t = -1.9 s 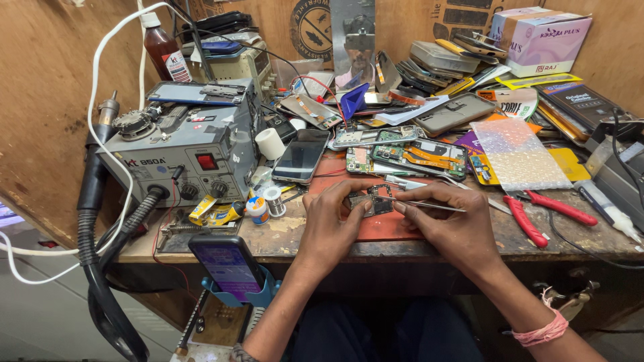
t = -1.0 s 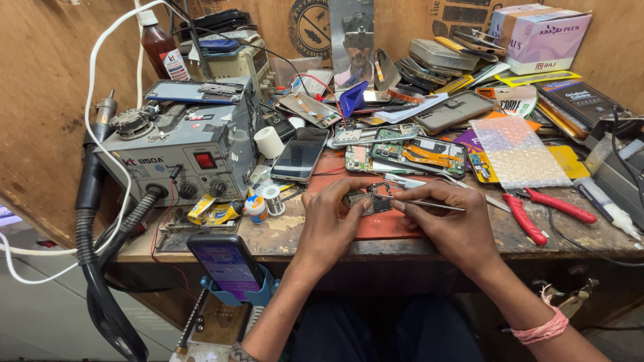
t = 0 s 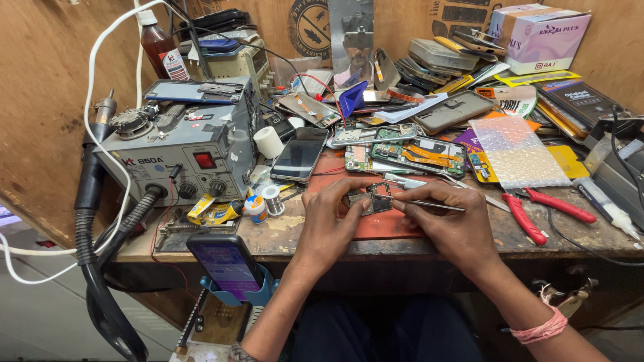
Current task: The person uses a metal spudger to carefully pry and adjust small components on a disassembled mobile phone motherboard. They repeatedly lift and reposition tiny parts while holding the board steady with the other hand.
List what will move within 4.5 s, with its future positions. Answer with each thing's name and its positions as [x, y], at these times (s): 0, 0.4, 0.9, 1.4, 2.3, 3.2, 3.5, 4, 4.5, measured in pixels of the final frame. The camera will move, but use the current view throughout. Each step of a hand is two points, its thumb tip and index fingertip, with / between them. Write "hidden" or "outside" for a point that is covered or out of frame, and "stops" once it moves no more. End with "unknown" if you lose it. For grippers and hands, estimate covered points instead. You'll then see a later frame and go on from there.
flat metal tweezers (spudger): [422, 203] [421, 203] [429, 191] stops
right hand: [402, 205]/[397, 196] [401, 205]/[397, 197] [410, 191]/[409, 182] stops

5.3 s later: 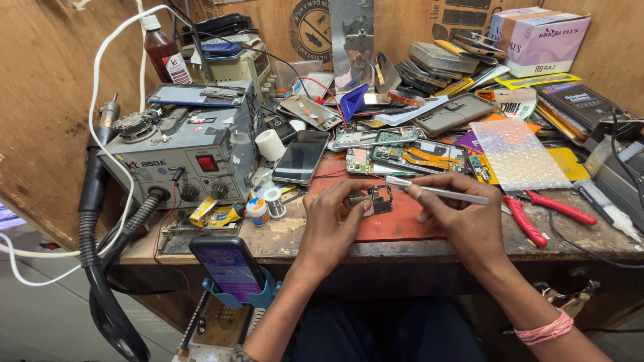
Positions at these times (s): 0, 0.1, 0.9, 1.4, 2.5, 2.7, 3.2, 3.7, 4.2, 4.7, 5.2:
flat metal tweezers (spudger): [442, 192] [447, 189] [410, 199] stops
grey precision screwdriver: hidden hidden [447, 191] [442, 190] [429, 182] [428, 181] [424, 179] [417, 185] [415, 185] [436, 194] [439, 193]
left hand: [369, 206]/[371, 188] [369, 204]/[369, 184] [354, 197]/[360, 181] [365, 204]/[360, 185] [371, 211]/[365, 185] [371, 212]/[365, 185] [371, 213]/[370, 184] [372, 213]/[372, 183] [370, 212]/[370, 183] stops
right hand: [414, 191]/[414, 184] [420, 186]/[420, 179] [431, 190]/[437, 181] [431, 194]/[436, 188] [429, 175]/[432, 179] [412, 203]/[417, 189] [420, 186]/[413, 179] [410, 194]/[415, 156] [410, 192]/[418, 154] [436, 191]/[436, 179] [438, 190]/[442, 179]

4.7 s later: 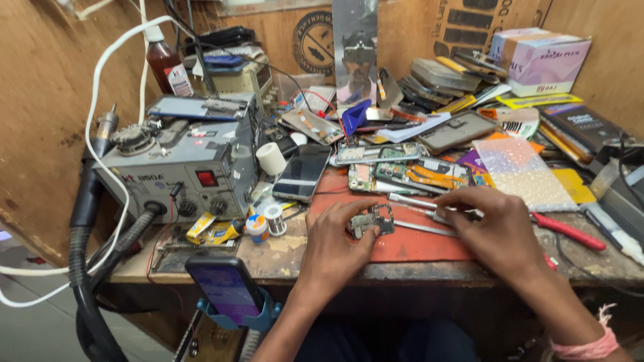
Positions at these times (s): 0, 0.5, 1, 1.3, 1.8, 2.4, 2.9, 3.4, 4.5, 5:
small phone motherboard: [371, 222] [370, 218] [368, 217] [369, 216] [368, 216] [368, 216] [357, 221] [367, 219] stops
silver phone mid-frame: [378, 154] [378, 154] [377, 150] [384, 121] [416, 134] [427, 135] stops
green phone chassis with orange flex cables: [423, 174] [423, 174] [423, 174] [423, 174] [423, 174] [427, 156] [422, 166] stops
tiny phone component: hidden hidden hidden hidden hidden hidden hidden [363, 124] [405, 190] [388, 204]
left hand: [376, 229]/[375, 199] [374, 228]/[370, 199] [372, 224]/[363, 200] [373, 224]/[364, 200] [372, 223]/[364, 198] [370, 223]/[363, 199] [368, 223]/[354, 202] [371, 224]/[356, 202] [374, 227]/[362, 204] [372, 220]/[363, 201]
right hand: [442, 211]/[441, 199] [443, 211]/[447, 199] [418, 165]/[416, 139] [425, 124]/[425, 118] [454, 155]/[453, 149] [398, 161]/[382, 143] [334, 165]/[337, 161] [361, 124]/[362, 129] [414, 189]/[404, 187] [398, 207]/[391, 203]

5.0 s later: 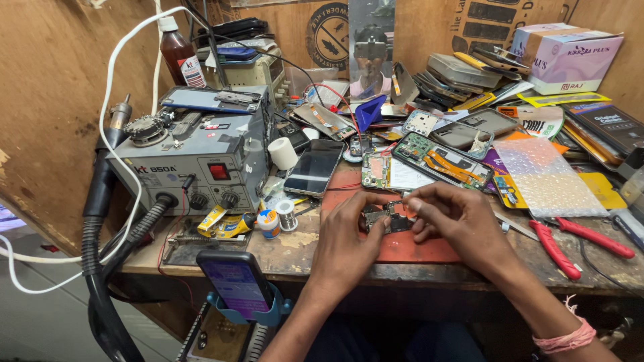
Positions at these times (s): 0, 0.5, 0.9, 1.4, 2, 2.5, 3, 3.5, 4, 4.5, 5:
tiny phone component: [404, 202] [403, 206] [395, 207] [394, 207] [395, 208] [395, 208] [394, 208] [395, 209] [395, 211] hidden hidden
right hand: [416, 205]/[408, 202] [409, 206]/[399, 200] [404, 209]/[399, 195] [403, 215]/[394, 199] [405, 212]/[398, 197] stops

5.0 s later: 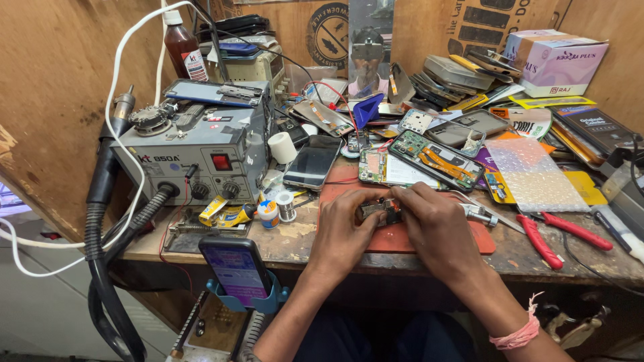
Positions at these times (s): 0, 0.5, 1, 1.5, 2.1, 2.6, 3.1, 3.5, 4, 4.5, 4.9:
right hand: [401, 207]/[394, 190] [399, 206]/[392, 193] [400, 211]/[391, 193] [399, 209]/[393, 195] [400, 211]/[392, 197] [402, 213]/[385, 196] [395, 201]/[393, 189] [398, 201]/[389, 177] [396, 205]/[386, 184] [396, 205]/[394, 189] [395, 219]/[375, 201]

